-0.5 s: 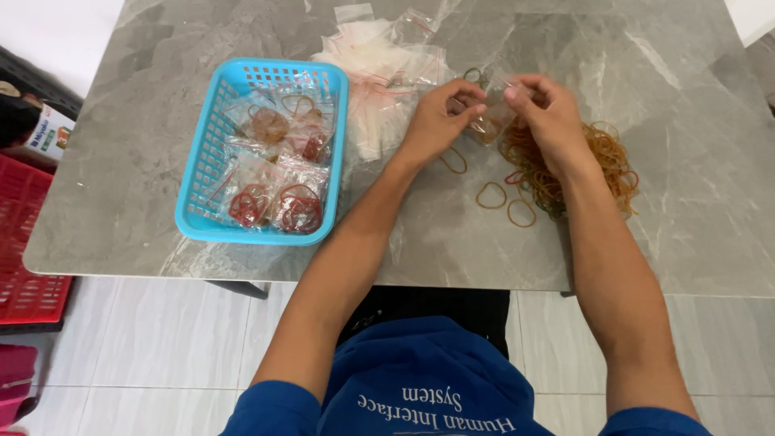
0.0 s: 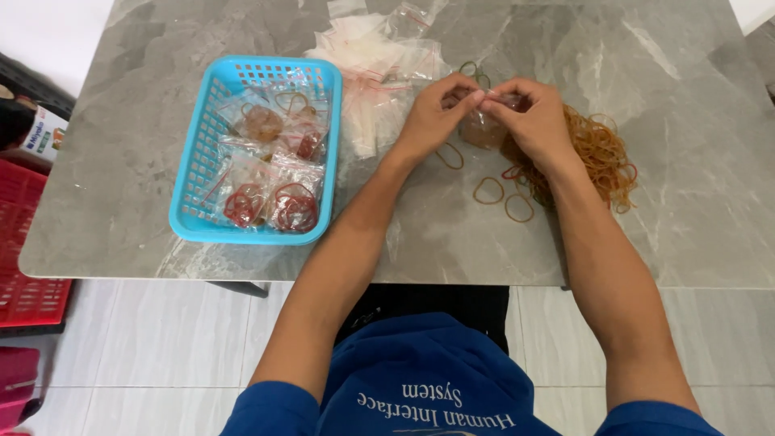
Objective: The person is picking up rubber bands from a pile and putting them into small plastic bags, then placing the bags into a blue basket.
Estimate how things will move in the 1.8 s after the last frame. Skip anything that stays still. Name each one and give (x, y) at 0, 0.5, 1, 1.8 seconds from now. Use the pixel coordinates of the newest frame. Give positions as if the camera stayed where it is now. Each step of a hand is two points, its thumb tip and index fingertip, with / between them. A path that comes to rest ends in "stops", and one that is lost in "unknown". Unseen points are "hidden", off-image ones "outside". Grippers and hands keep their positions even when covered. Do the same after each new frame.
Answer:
left hand: (483, 94)/(484, 97) (482, 95)/(482, 99) (478, 97)/(473, 102) (469, 84)/(468, 89)

